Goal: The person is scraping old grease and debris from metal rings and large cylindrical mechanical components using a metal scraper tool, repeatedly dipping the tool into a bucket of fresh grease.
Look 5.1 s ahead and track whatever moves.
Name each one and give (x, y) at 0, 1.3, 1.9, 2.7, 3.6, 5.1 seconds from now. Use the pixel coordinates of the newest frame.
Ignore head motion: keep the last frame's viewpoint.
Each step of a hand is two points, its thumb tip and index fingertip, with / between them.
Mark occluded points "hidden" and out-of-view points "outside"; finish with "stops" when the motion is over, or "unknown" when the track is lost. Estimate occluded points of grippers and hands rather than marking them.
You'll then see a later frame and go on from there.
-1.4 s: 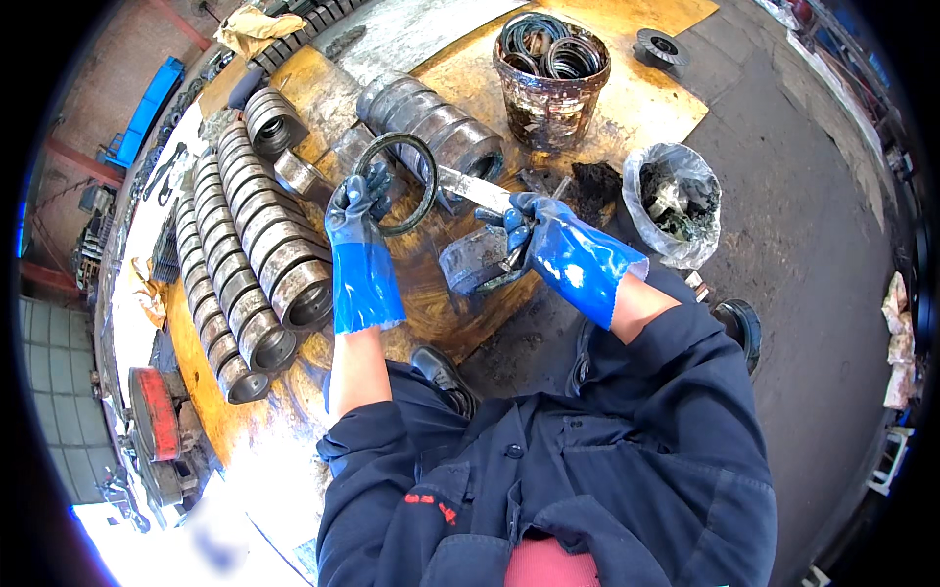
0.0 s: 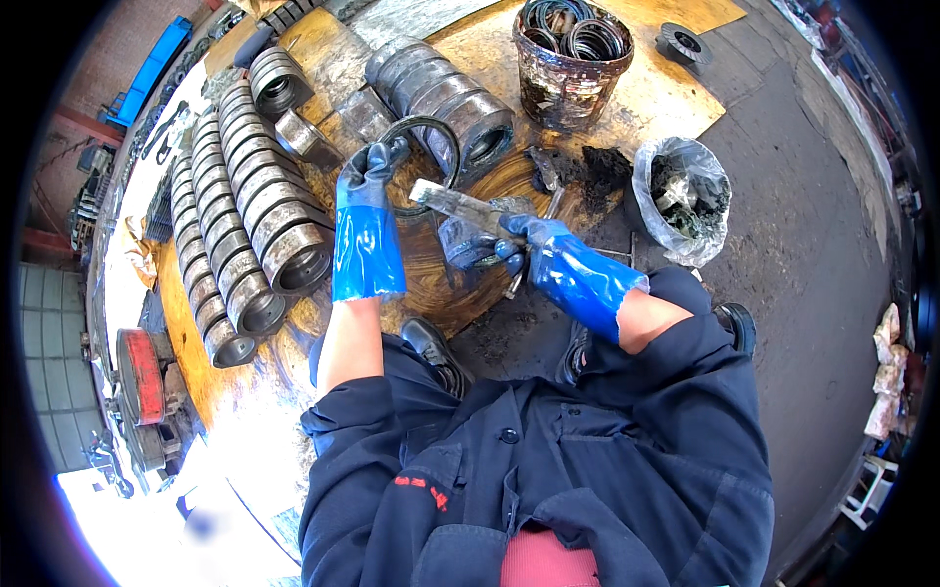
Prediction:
flat metal scraper with cross handle: (470, 210) (497, 157) (478, 181) (453, 197) (682, 224) (567, 22)
thin dark metal ring: (416, 166) (392, 157) (377, 142) (364, 134) (397, 159) (538, 13)
left hand: (380, 146)/(390, 142) (343, 148)/(355, 140) (330, 147)/(343, 135) (317, 155)/(336, 142) (370, 147)/(379, 140) (424, 162)/(422, 152)
right hand: (498, 213)/(485, 220) (529, 172)/(522, 167) (510, 191)/(499, 200) (497, 202)/(471, 220) (688, 244)/(688, 236) (592, 29)/(584, 28)

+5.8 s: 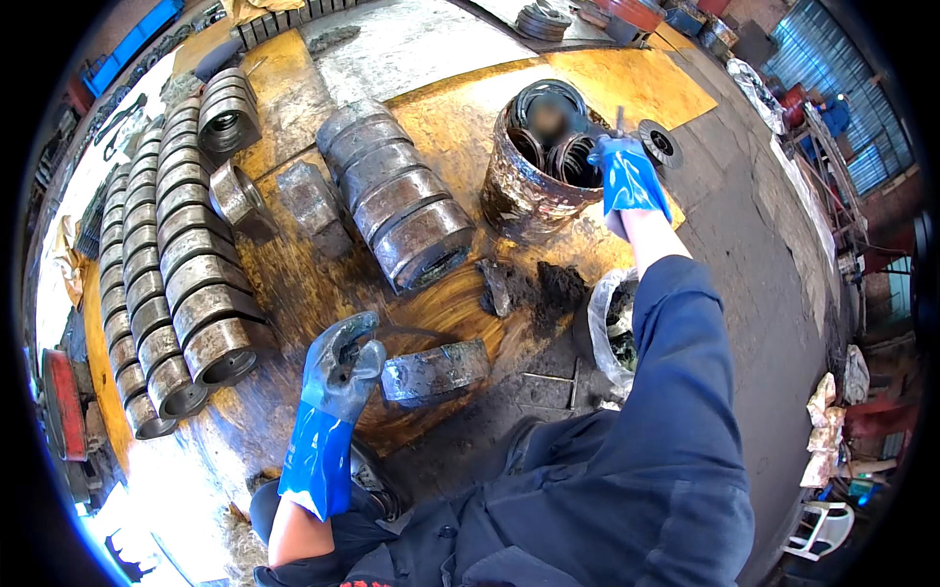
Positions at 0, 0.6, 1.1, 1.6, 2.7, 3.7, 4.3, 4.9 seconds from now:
flat metal scraper with cross handle: (590, 132) (583, 124) (597, 119) (566, 154) (487, 405) (468, 379) (466, 375) (482, 370)
left hand: (374, 349)/(368, 324) (383, 348)/(376, 327) (389, 345)/(383, 323) (345, 345)/(353, 339) (417, 401)/(400, 378) (415, 400)/(401, 368) (416, 409)/(404, 373) (417, 412)/(401, 378)
right hand: (605, 131)/(599, 132) (608, 133)/(607, 128) (603, 113)/(607, 110) (604, 168)/(599, 167) (517, 433)/(505, 417) (476, 424)/(474, 394) (469, 424)/(473, 390) (479, 403)/(483, 384)

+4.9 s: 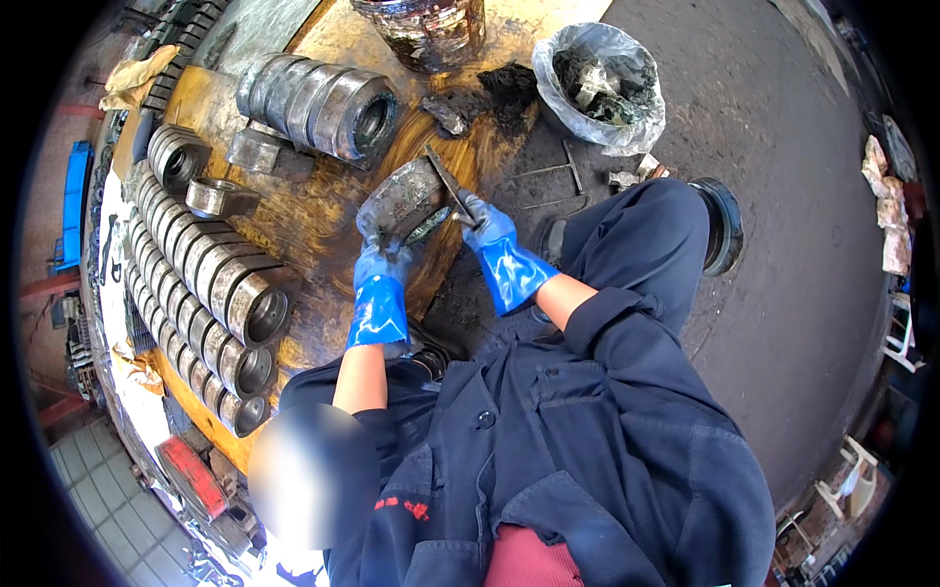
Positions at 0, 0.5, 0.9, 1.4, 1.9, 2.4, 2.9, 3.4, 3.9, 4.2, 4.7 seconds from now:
flat metal scraper with cross handle: (451, 186) (545, 26) (643, 132) (691, 113) (429, 219) (433, 201) (435, 200) (424, 199) (413, 210) (404, 210) (371, 223)
greasy cylindrical bearing housing with square base: (407, 204) (414, 201) (425, 194) (408, 203) (404, 210) stops
left hand: (403, 251)/(378, 229) (406, 246)/(388, 228) (408, 244)/(387, 221) (402, 250)/(384, 230) (246, 234)/(247, 229) (253, 218)/(249, 212) (257, 214)/(255, 211) (247, 225)/(242, 219) (251, 211)/(247, 207) (246, 210)/(243, 207) (234, 219)/(233, 214)
right hand: (467, 219)/(459, 199) (568, 55)/(556, 41) (657, 147)/(644, 144) (707, 141)/(697, 138) (464, 225)/(439, 221) (476, 213)/(448, 202) (478, 207)/(452, 193) (454, 215)/(431, 207) (451, 215)/(427, 204) (441, 216)/(417, 208) (404, 226)/(392, 221)

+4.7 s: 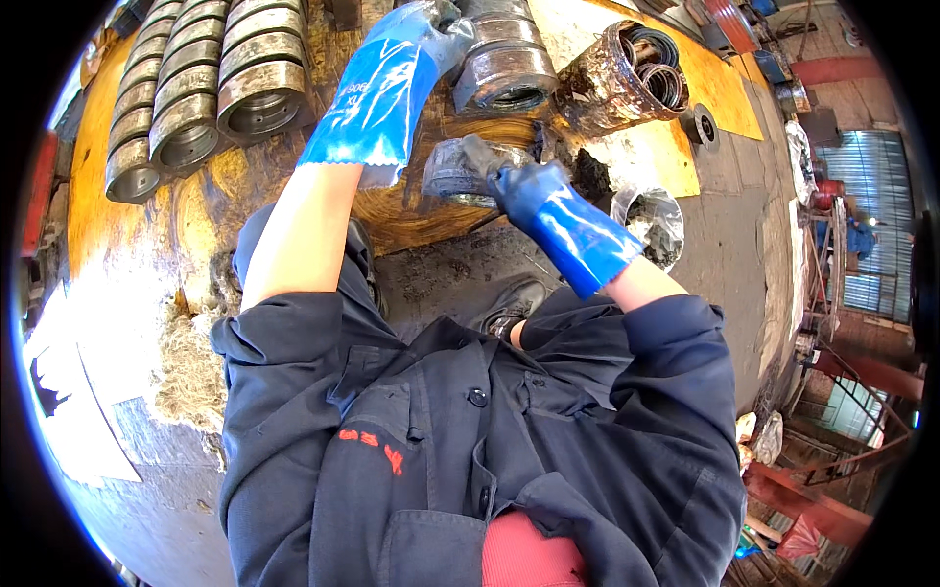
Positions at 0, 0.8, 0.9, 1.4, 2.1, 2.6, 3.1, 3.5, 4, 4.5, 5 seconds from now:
flat metal scraper with cross handle: (486, 161) (495, 200) (497, 199) (543, 189) (671, 235) (622, 322) (698, 173) (667, 166) (667, 173) (623, 149) (549, 179)
greasy cylindrical bearing housing with square base: (473, 173) (473, 173) (473, 173) (473, 173) (473, 173) (473, 173) (482, 174) (455, 169) (470, 155) (479, 145) (473, 143)
left hand: (461, 30)/(448, 23) (460, 34)/(446, 27) (466, 35)/(452, 28) (475, 50)/(463, 42) (444, 58)/(436, 46) (459, 94)/(449, 81) (457, 201)/(459, 147) (432, 184)/(427, 141) (455, 154)/(454, 119) (491, 105)/(482, 83) (478, 84)/(468, 60)
right hand: (509, 192)/(499, 177) (518, 225)/(511, 202) (516, 226)/(513, 206) (548, 225)/(544, 202) (686, 252)/(678, 257) (637, 334)/(628, 330) (700, 221)/(695, 207) (641, 210)/(641, 197) (646, 206)/(644, 194) (618, 194)/(615, 181) (566, 192)/(566, 187)

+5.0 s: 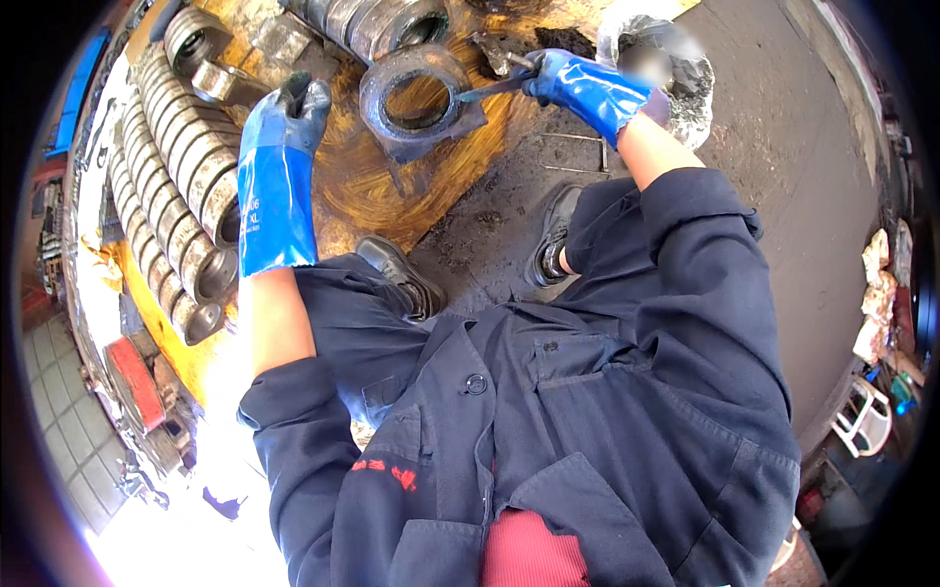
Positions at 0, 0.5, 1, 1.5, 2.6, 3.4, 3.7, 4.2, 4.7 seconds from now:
flat metal scraper with cross handle: (499, 87) (487, 123) (459, 113) (443, 85) (385, 76) (394, 123) (398, 119) (432, 139) (445, 140)
left hand: (318, 89)/(301, 76) (281, 117)/(269, 104) (293, 104)/(273, 95) (288, 103)/(271, 98) (278, 112)/(267, 112) unknown
right hand: (525, 88)/(524, 82) (518, 120)/(513, 115) (498, 116)/(491, 112) (465, 83)/(464, 79) (392, 84)/(396, 80) (406, 132)/(414, 118) (408, 137)/(413, 123) (438, 148)/(442, 138) (453, 142)/(453, 136)

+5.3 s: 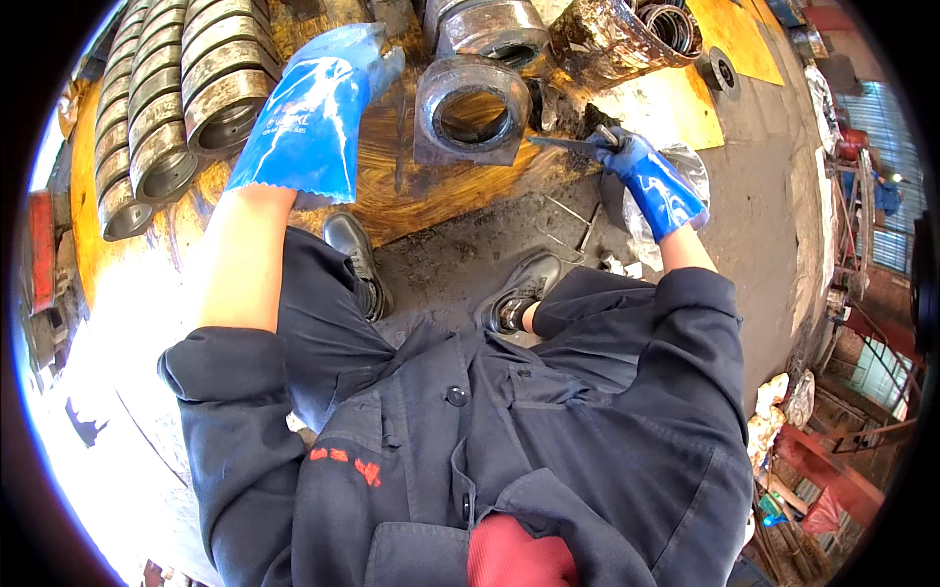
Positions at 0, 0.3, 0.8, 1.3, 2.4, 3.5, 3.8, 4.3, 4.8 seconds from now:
flat metal scraper with cross handle: (573, 144) (497, 168) (454, 168) (545, 136) (531, 128) (512, 89) (487, 101) (488, 114) (596, 60)
left hand: (399, 49)/(374, 26) (391, 55)/(363, 34) (380, 56)/(355, 38) (374, 60)/(352, 44) (372, 63)/(354, 41) (375, 52)/(355, 36) (383, 53)/(362, 36) (377, 57)/(355, 38) (359, 61)/(345, 50)
right hand: (594, 151)/(589, 142) (525, 176)/(525, 166) (483, 179)/(480, 170) (570, 167)/(565, 165) (553, 150)/(549, 150) (550, 123)/(540, 123) (512, 110)/(504, 130) (503, 142)/(493, 152) (619, 116)/(603, 116)

